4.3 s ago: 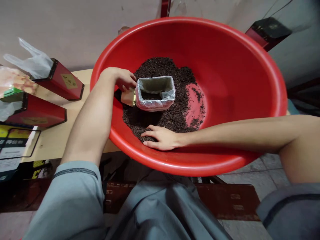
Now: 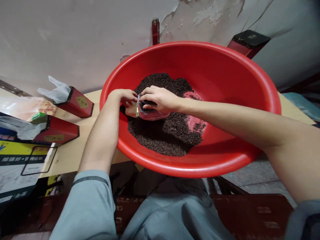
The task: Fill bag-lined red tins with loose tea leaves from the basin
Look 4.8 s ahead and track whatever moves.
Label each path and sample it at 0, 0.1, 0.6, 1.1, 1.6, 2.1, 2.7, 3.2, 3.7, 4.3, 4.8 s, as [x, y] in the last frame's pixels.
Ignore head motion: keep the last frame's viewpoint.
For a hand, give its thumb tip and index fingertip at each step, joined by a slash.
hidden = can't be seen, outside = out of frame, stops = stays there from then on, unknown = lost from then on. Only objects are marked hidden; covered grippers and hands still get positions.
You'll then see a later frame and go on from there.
right hand: [143, 107]/[137, 102] [143, 106]/[137, 101] [148, 102]/[141, 103] [146, 101]/[137, 96] [150, 100]/[144, 90] [150, 97]/[143, 87] [161, 155]/[163, 138] [161, 156]/[160, 148] [160, 146]/[158, 141] [141, 95]/[143, 90] [151, 144]/[145, 136]

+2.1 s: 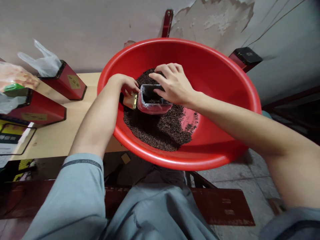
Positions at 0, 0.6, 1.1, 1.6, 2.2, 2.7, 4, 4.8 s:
right hand: [153, 88]/[148, 77] [154, 148]/[157, 133] [153, 149]/[153, 142] [154, 139]/[152, 134] [147, 85]/[147, 80] [148, 136]/[141, 128] [153, 150]/[142, 135] [146, 146]/[140, 140]

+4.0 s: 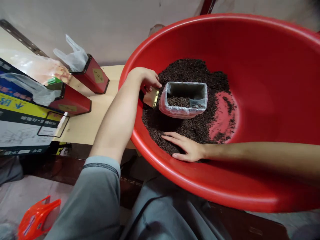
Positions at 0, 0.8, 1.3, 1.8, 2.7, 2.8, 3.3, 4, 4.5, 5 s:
right hand: [171, 156]/[160, 136] [163, 151]/[157, 142] [161, 141]/[157, 136] [192, 105]/[185, 110] [179, 79]/[179, 71] [179, 80]/[179, 74] [150, 136]/[144, 123] [160, 147]/[154, 138] [155, 141]/[155, 137] [156, 139]/[153, 138]

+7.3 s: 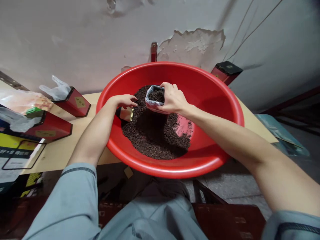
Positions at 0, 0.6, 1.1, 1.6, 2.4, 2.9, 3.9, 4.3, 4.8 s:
red rectangular tea tin: [157, 101] [178, 87] [190, 86] [186, 104] [163, 111] [159, 111] [155, 113] stops
translucent plastic liner bag: [156, 97] [179, 82] [191, 77] [187, 92] [162, 107] [158, 108] [156, 110] stops
left hand: [137, 106]/[139, 101] [155, 115]/[159, 111] [184, 120]/[184, 114] [165, 115]/[166, 111] [139, 134]/[142, 132] [142, 111]/[146, 110] [150, 107]/[154, 105] [150, 108]/[154, 106] [137, 90]/[143, 89]
right hand: [153, 107]/[158, 87] [169, 88]/[183, 71] [178, 80]/[195, 65] [174, 87]/[188, 73] [159, 116]/[158, 99] [159, 97]/[161, 87] [161, 107]/[158, 108] [157, 106]/[158, 108] [125, 144]/[123, 135]

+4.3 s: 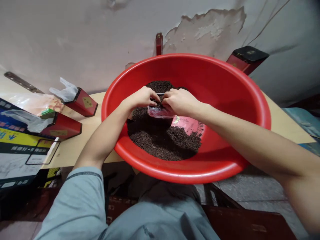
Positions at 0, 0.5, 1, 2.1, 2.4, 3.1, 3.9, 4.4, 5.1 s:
left hand: [156, 106]/[160, 104] [141, 87]/[147, 86] [146, 89]/[151, 89] [163, 102]/[160, 92] [161, 102]/[160, 89] [161, 121]/[160, 93] [160, 123]/[162, 96] [160, 118]/[159, 91] [164, 108]/[157, 93]
right hand: [163, 103]/[164, 106] [131, 143]/[129, 134] [131, 137]/[131, 139] [162, 117]/[160, 99] [163, 108]/[160, 97] [167, 118]/[162, 98] [167, 120]/[162, 97] [163, 115]/[161, 93] [167, 105]/[168, 88]

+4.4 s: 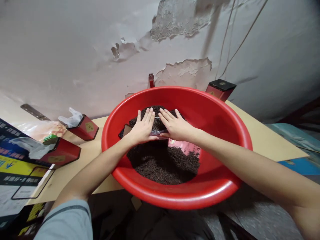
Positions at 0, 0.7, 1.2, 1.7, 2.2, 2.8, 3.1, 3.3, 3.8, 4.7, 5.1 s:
translucent plastic liner bag: [158, 130] [158, 130] [158, 126] [157, 119] [157, 120] [153, 121] [156, 125] [158, 122] [157, 120] [154, 137] [153, 140]
left hand: [157, 139]/[154, 115] [159, 129]/[153, 117] [150, 120]/[146, 123] [131, 111]/[128, 104] [156, 120]/[155, 119] [154, 130]/[156, 113] [148, 134]/[156, 118] [148, 130]/[157, 116] [160, 133]/[162, 123] [151, 138]/[150, 134] [161, 128]/[163, 127]
right hand: [159, 136]/[156, 117] [162, 127]/[161, 112] [161, 124]/[167, 123] [182, 101]/[181, 94] [156, 128]/[155, 123] [153, 121]/[153, 121] [156, 125]/[153, 124] [155, 124]/[156, 124] [155, 119]/[159, 120] [163, 135]/[162, 137] [163, 135]/[158, 140]

